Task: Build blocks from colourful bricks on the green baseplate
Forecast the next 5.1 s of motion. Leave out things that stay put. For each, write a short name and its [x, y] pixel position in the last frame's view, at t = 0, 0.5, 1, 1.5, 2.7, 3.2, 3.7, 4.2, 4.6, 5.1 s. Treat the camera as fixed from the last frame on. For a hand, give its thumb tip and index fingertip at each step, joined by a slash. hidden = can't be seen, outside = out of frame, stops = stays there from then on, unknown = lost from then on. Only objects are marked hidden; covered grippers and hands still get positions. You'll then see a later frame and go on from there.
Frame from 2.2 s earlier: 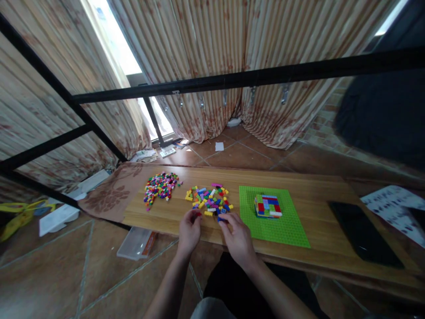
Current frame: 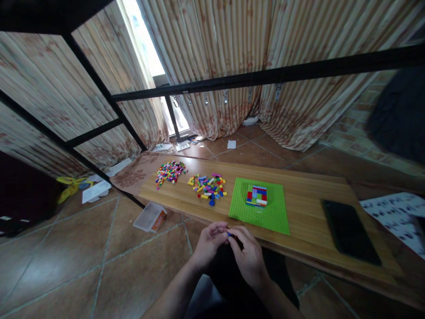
small blue brick: [228, 234] [224, 223] [220, 213] [217, 205] hidden hidden hidden hidden hidden hidden
left hand: [230, 236]/[228, 227] [239, 248]/[238, 243] [231, 235]/[233, 235] [204, 212]/[205, 211] [194, 174]/[195, 169] [198, 178]/[201, 173] [192, 197]/[196, 193] [196, 195]/[198, 196] [198, 199]/[197, 200] [232, 224]/[233, 234]
right hand: [232, 238]/[226, 234] [238, 251]/[233, 251] [230, 241]/[226, 237] [218, 206]/[217, 208] [223, 225]/[221, 224] [224, 227]/[223, 225] [225, 231]/[223, 230] [230, 235]/[226, 236] [232, 235]/[227, 236] [233, 235]/[229, 230]

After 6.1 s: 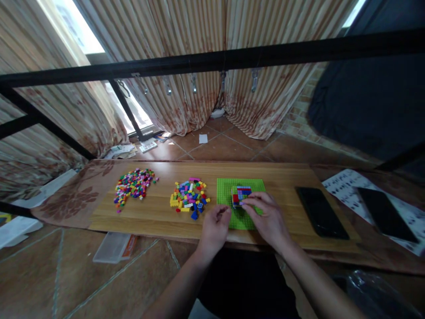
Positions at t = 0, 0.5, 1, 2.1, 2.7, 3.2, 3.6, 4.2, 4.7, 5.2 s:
left hand: [231, 211]/[233, 213] [234, 198]/[234, 194] [236, 198]/[234, 194] [237, 206]/[235, 197] [237, 205]/[236, 196] [232, 208]/[233, 197] [232, 207]/[232, 199] [232, 207]/[232, 199] [233, 205]/[234, 198] [233, 204]/[235, 197]
right hand: [246, 206]/[243, 205] [243, 201]/[241, 202] [245, 197]/[242, 204] [246, 206]/[249, 196] [244, 199]/[247, 192] [243, 206]/[241, 199] [245, 206]/[241, 202] [242, 204]/[240, 203] [242, 199]/[242, 198] [244, 197]/[247, 194]

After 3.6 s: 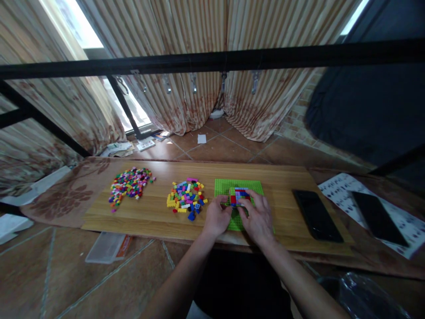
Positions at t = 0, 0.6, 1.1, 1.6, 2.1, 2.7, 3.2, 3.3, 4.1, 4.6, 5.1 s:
left hand: [229, 208]/[229, 200] [229, 208]/[230, 200] [230, 206]/[231, 199] [230, 205]/[232, 198] [230, 206]/[232, 200] [195, 225]/[197, 220] [195, 226]/[200, 221] [192, 225]/[198, 221] [190, 229]/[196, 227] [196, 232]/[204, 229] [196, 232]/[204, 227]
right hand: [242, 207]/[238, 203] [240, 205]/[238, 204] [239, 200]/[239, 199] [241, 198]/[244, 195] [239, 199]/[243, 194] [231, 224]/[228, 219] [207, 203]/[202, 202] [205, 202]/[200, 201] [199, 211]/[194, 209] [200, 195]/[198, 196] [195, 202]/[192, 201]

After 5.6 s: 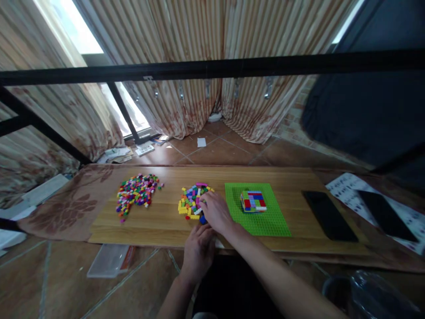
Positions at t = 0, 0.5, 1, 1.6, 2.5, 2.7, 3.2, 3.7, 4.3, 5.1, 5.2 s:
small pink brick: hidden [211, 216] [217, 228] [217, 234] [209, 242] [204, 240] [213, 237] [218, 238] [212, 227] hidden hidden
small blue brick: hidden hidden [219, 230] [216, 229] [209, 237] [205, 234] [216, 234] [232, 231] [259, 218] [253, 209] [253, 209]
left hand: [213, 240]/[220, 234] [209, 220]/[209, 215] [219, 228]/[217, 221] [219, 229]/[216, 223] [210, 237]/[207, 232] [206, 234]/[202, 229] [220, 240]/[217, 235] [223, 238]/[218, 234] [218, 230]/[212, 225] [198, 198]/[201, 192] [204, 200]/[207, 194]
right hand: [200, 203]/[199, 205] [217, 219]/[214, 218] [223, 231]/[217, 235] [224, 234]/[219, 234] [219, 219]/[216, 221] [215, 211]/[215, 213] [215, 236]/[213, 237] [234, 233]/[231, 232] [260, 221]/[257, 218] [255, 211]/[250, 208] [256, 210]/[251, 207]

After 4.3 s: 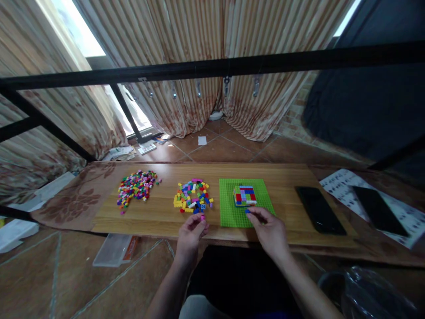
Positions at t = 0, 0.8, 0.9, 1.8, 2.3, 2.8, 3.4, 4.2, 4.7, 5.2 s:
small blue brick: [248, 211] [244, 203] [244, 202] [245, 201] [244, 200] [243, 199] [244, 203] stops
left hand: [208, 221]/[204, 217] [192, 192]/[195, 187] [197, 194]/[201, 188] [240, 199]/[235, 188] [241, 199]/[234, 189] [241, 199]/[236, 192] [231, 209]/[233, 200] [243, 223]/[242, 203] [217, 228]/[218, 214] [192, 224]/[195, 215]
right hand: [248, 214]/[247, 211] [245, 204]/[241, 202] [246, 204]/[242, 201] [249, 203]/[247, 198] [249, 198]/[255, 191] [247, 198]/[253, 190] [261, 202]/[262, 196] [245, 198]/[252, 191] [249, 199]/[256, 191] [200, 212]/[194, 207]

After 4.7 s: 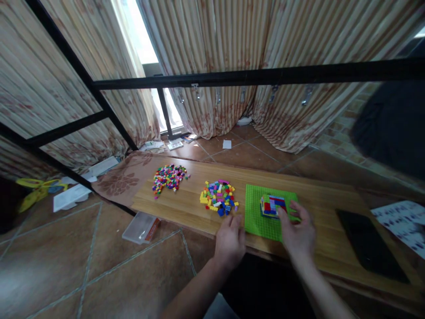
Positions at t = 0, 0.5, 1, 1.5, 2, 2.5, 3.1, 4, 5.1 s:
small dark blue brick: [222, 212] [222, 212] [222, 206] [223, 205] [229, 243] [227, 230] [226, 218] hidden hidden
left hand: [242, 231]/[244, 218] [217, 221]/[220, 213] [218, 214]/[219, 207] [214, 212]/[216, 205] [229, 238]/[231, 246] [228, 253]/[226, 266] [214, 231]/[216, 234] [249, 224]/[246, 220] [266, 210]/[263, 203]
right hand: [280, 209]/[289, 203] [225, 211]/[220, 206] [223, 207]/[220, 205] [222, 208]/[220, 204] [230, 248]/[224, 238] [228, 264]/[221, 262] [227, 220]/[222, 214] [266, 236]/[258, 228] [300, 220]/[293, 212]

